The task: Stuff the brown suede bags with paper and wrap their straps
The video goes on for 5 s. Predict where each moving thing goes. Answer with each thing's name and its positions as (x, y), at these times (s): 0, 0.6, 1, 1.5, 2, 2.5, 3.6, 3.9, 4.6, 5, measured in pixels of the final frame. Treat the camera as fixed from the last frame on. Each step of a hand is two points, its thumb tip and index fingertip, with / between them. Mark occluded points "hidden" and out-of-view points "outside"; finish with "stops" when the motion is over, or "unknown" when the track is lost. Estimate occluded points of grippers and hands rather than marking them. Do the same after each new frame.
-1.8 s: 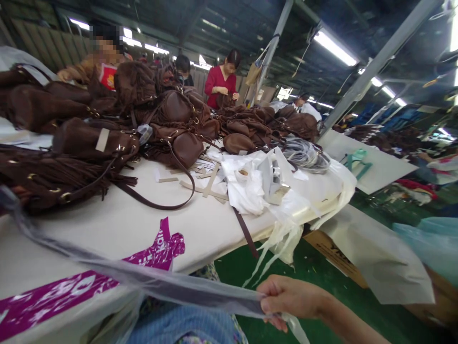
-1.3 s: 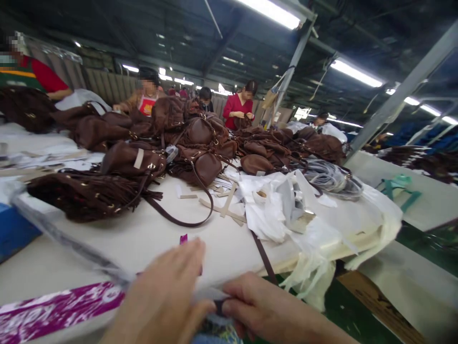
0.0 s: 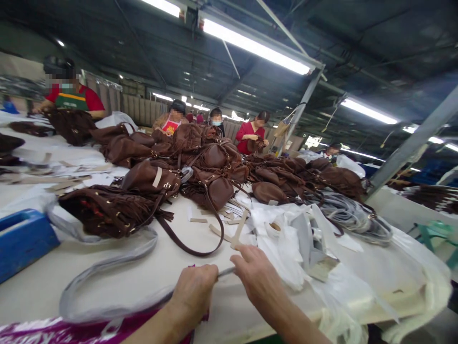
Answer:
plastic-wrapped bag strap: (107, 287) (88, 309) (87, 313) (89, 314) (92, 308) (94, 306) (103, 310) (103, 334) (131, 295) (135, 295)
left hand: (211, 281)/(214, 286) (211, 299)/(218, 296) (212, 297)/(211, 300) (209, 305)/(215, 299) (202, 297)/(210, 295) (208, 295)/(215, 290) (221, 304)/(220, 299) (218, 300)/(223, 299) (216, 298)/(218, 300) (215, 302)/(218, 302)
right hand: (240, 271)/(238, 279) (230, 279)/(224, 286) (229, 268)/(223, 274) (222, 275)/(224, 290) (225, 289)/(218, 300) (215, 296)/(223, 303) (233, 302)/(231, 307) (233, 300)/(230, 301) (233, 296)/(230, 303) (229, 303)/(229, 306)

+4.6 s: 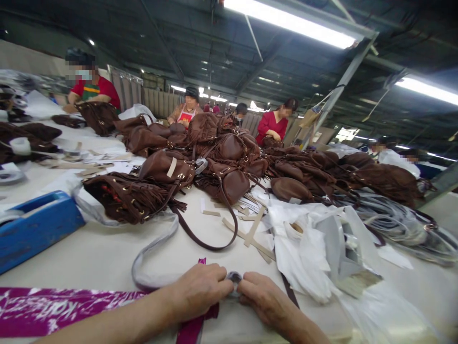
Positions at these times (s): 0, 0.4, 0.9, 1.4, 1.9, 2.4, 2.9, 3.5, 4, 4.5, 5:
plastic-wrapped bag strap: (142, 279) (145, 280) (159, 272) (166, 284) (164, 285) (175, 275) (180, 265) (185, 256) (183, 255) (166, 257) (159, 271)
left hand: (224, 294)/(227, 297) (224, 299)/(227, 299) (221, 293)/(223, 294) (225, 295)/(229, 297) (226, 296)/(231, 294) (221, 300)/(228, 299) (224, 299)/(226, 299) (232, 313)/(235, 310) (233, 309)/(235, 310) (232, 309)/(233, 304) (234, 307)/(238, 306)
right hand: (243, 296)/(239, 302) (238, 302)/(239, 306) (239, 298)/(241, 303) (243, 294)/(235, 288) (241, 296)/(231, 291) (241, 293)/(234, 298) (247, 305)/(240, 302) (249, 312)/(239, 309) (250, 310)/(247, 316) (247, 309)/(248, 320) (251, 306)/(238, 300)

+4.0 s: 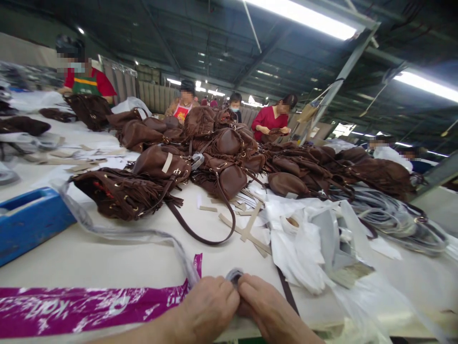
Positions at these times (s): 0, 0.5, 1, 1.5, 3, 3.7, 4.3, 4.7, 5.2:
plastic-wrapped bag strap: (179, 250) (162, 253) (155, 266) (144, 273) (147, 286) (150, 300) (145, 298) (144, 309) (147, 315)
brown fringed suede bag: (118, 194) (118, 194) (118, 194) (118, 194) (114, 203) (114, 205) (114, 207) (115, 211) (113, 217)
left hand: (230, 302)/(231, 304) (228, 302)/(229, 298) (230, 300)/(234, 299) (220, 303)/(232, 285) (225, 313)/(240, 280) (230, 295)/(232, 295) (215, 310)/(217, 308) (217, 296)/(217, 301) (215, 299)/(220, 296)
right hand: (246, 304)/(243, 309) (243, 303)/(244, 313) (247, 299)/(234, 294) (241, 307)/(229, 306) (240, 303)/(241, 306) (244, 297)/(234, 298) (229, 308)/(228, 315) (228, 298)/(224, 304) (225, 289)/(216, 290)

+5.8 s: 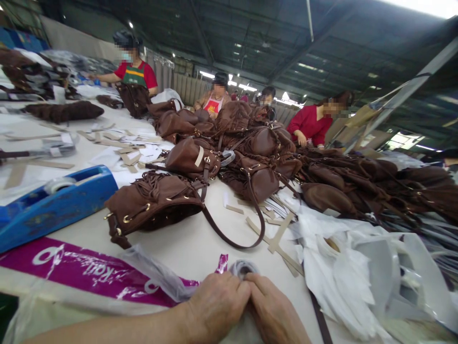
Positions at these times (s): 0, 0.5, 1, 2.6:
plastic-wrapped bag strap: (179, 290) (188, 283) (231, 266) (210, 265)
brown fringed suede bag: (154, 204) (156, 206) (157, 206) (163, 207)
left hand: (238, 301)/(240, 301) (237, 297)/(237, 297) (235, 301)/(234, 300) (201, 274)/(206, 270)
right hand: (250, 293)/(241, 296) (249, 299)/(240, 292) (241, 291)/(234, 299) (215, 282)/(213, 287)

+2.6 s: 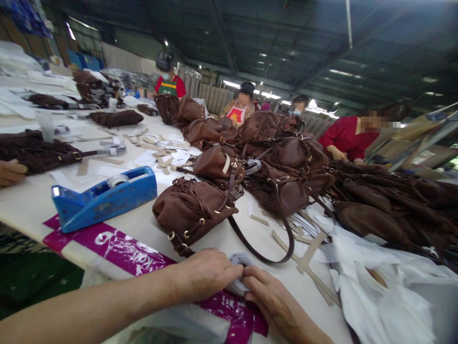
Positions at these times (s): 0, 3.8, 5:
tan paper strip: hidden (319, 231) (285, 245)
right hand: (244, 290)/(242, 295) (321, 212)/(320, 214) (276, 223)/(278, 227)

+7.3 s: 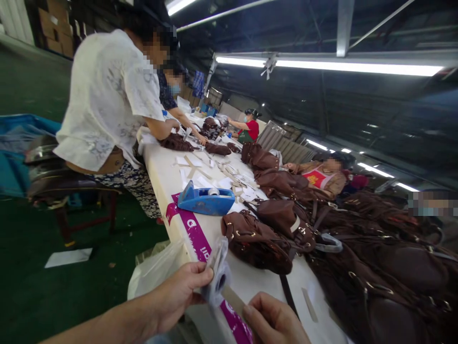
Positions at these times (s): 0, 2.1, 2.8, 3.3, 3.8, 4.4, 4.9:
plastic-wrapped bag strap: (217, 272) (215, 229) (216, 227) (214, 237) (214, 247) (208, 242) (200, 235)
tan paper strip: hidden (217, 255) (221, 246) (220, 247) (219, 249) (211, 242) (205, 236)
left hand: (220, 269)/(223, 277) (206, 239)/(206, 235) (217, 231)/(211, 227) (211, 250)/(211, 243) (214, 252)/(218, 249) (206, 249)/(209, 245) (200, 244)/(204, 237)

